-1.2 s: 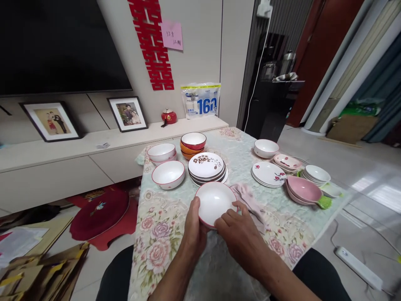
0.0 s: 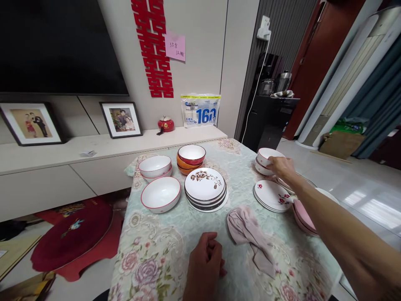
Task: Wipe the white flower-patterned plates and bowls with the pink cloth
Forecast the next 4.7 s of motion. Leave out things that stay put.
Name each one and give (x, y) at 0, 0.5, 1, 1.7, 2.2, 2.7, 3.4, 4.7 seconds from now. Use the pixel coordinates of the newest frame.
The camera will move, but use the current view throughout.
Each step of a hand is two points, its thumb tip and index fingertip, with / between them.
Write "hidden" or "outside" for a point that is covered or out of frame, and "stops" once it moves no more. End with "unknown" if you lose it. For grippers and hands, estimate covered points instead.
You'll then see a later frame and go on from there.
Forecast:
white bowl with red rim: (161, 194) (161, 194) (161, 194) (181, 209) (226, 245) (219, 246) (223, 255) (226, 265)
pink cloth: (249, 234) (249, 234) (249, 234) (249, 234) (249, 234) (244, 229) (236, 218) (245, 274)
right hand: (269, 165)/(269, 165) (268, 167)/(268, 168) (190, 198)/(186, 193) (194, 233)/(189, 240) (240, 278)/(238, 296) (244, 233)/(236, 220) (240, 229)/(230, 215) (237, 247)/(224, 247)

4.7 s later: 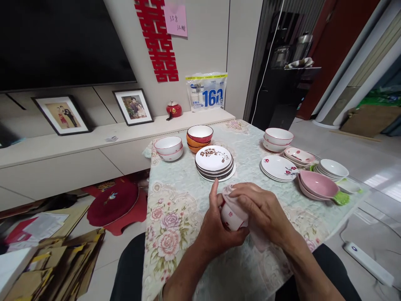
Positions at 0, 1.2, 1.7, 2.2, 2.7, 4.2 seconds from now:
white bowl with red rim: (232, 214) (234, 208) (229, 217) (228, 209) (224, 212) (226, 223)
pink cloth: (246, 213) (251, 192) (230, 205) (244, 199) (236, 201) (237, 203)
left hand: (246, 228)/(215, 179) (241, 222)/(214, 180) (240, 219)/(214, 178) (232, 207)/(207, 179) (238, 216)/(212, 180) (225, 228)/(208, 195)
right hand: (239, 196)/(229, 198) (242, 198)/(235, 186) (242, 202)/(226, 192) (237, 196)/(234, 194) (241, 200)/(229, 189) (235, 208)/(226, 197)

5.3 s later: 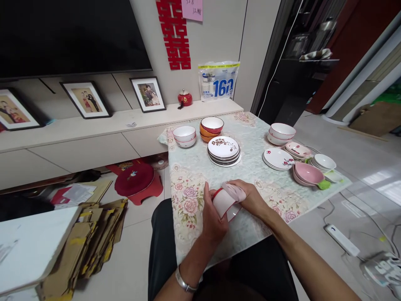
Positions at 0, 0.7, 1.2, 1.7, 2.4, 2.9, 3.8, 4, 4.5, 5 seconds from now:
white bowl with red rim: (226, 203) (224, 208) hidden hidden (226, 205) (223, 208) (224, 203) (224, 205) (221, 194) (235, 187)
pink cloth: (235, 191) (249, 206) (222, 221) (220, 221) (238, 203) (223, 203) (226, 201) (230, 195) (230, 197) (243, 182)
right hand: (231, 193)/(223, 188) (253, 210)/(239, 191) (234, 222)/(208, 198) (222, 218)/(210, 205) (237, 196)/(230, 193) (227, 199)/(221, 196) (236, 193)/(225, 184) (235, 195)/(225, 186) (230, 197)/(228, 195) (251, 185)/(244, 176)

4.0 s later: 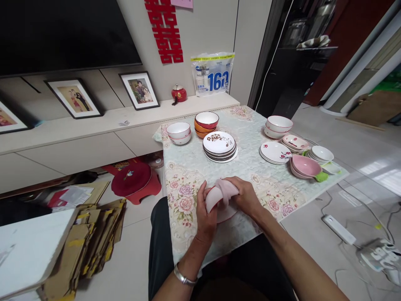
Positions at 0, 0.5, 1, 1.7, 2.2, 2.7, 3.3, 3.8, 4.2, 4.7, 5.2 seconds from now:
white bowl with red rim: (219, 202) (217, 192) (231, 184) (228, 179) stops
pink cloth: (226, 191) (226, 194) (239, 178) (224, 187) (220, 183) (228, 182) (223, 186) (218, 183) (226, 184) (220, 183) (221, 181)
left hand: (217, 200)/(206, 183) (208, 187)/(207, 181) (220, 179)/(223, 173) (216, 180)/(216, 171) (220, 181)/(216, 171) (214, 179)/(215, 176) (214, 180)/(215, 175) (219, 184)/(216, 176) (214, 181)/(217, 173) (218, 185)/(215, 173) (222, 186)/(215, 171)
right hand: (231, 192)/(221, 183) (226, 193)/(225, 192) (247, 181)/(240, 172) (229, 196)/(225, 199) (223, 195)/(217, 192) (228, 193)/(227, 193) (226, 199)/(218, 196) (222, 197)/(217, 194) (231, 195)/(228, 198) (225, 199)/(216, 195) (222, 197)/(217, 192)

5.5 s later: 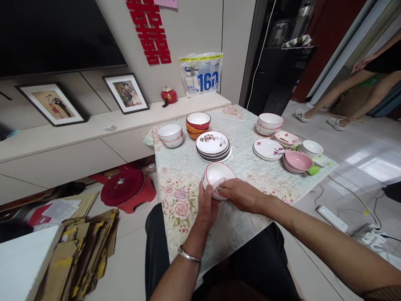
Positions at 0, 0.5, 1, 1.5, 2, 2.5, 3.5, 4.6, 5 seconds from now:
white bowl with red rim: (219, 179) (220, 179) (220, 178) (220, 178) (219, 179) (219, 181) (218, 181) (214, 189) (219, 187)
pink cloth: (219, 186) (215, 185) (213, 182) (214, 183) (217, 189) (216, 189) (228, 165) (212, 175) (224, 164)
left hand: (210, 184)/(210, 173) (213, 187)/(205, 173) (216, 187)/(205, 173) (215, 186)/(206, 173) (208, 183)/(212, 173) (202, 179)/(217, 175) (212, 181)/(218, 175) (218, 189)/(220, 185) (216, 189)/(218, 188)
right hand: (228, 197)/(222, 201) (221, 202)/(211, 197) (217, 199)/(211, 193) (219, 199)/(213, 194) (226, 198)/(220, 200) (221, 202)/(222, 201) (228, 169)/(226, 172) (218, 176)/(209, 170) (231, 166)/(223, 159)

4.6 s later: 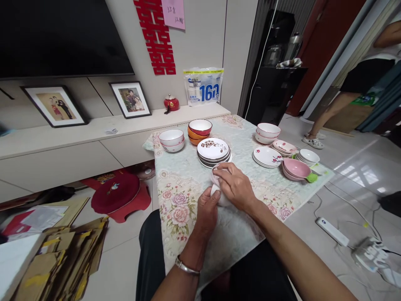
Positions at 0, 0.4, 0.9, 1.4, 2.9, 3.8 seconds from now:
pink cloth: (216, 177) (227, 168) (221, 167) (225, 167) (209, 193) (210, 181)
right hand: (222, 178)/(213, 173) (234, 170)/(226, 163) (224, 168)/(219, 165) (230, 172)/(223, 167) (209, 195)/(205, 195) (213, 188)/(204, 182)

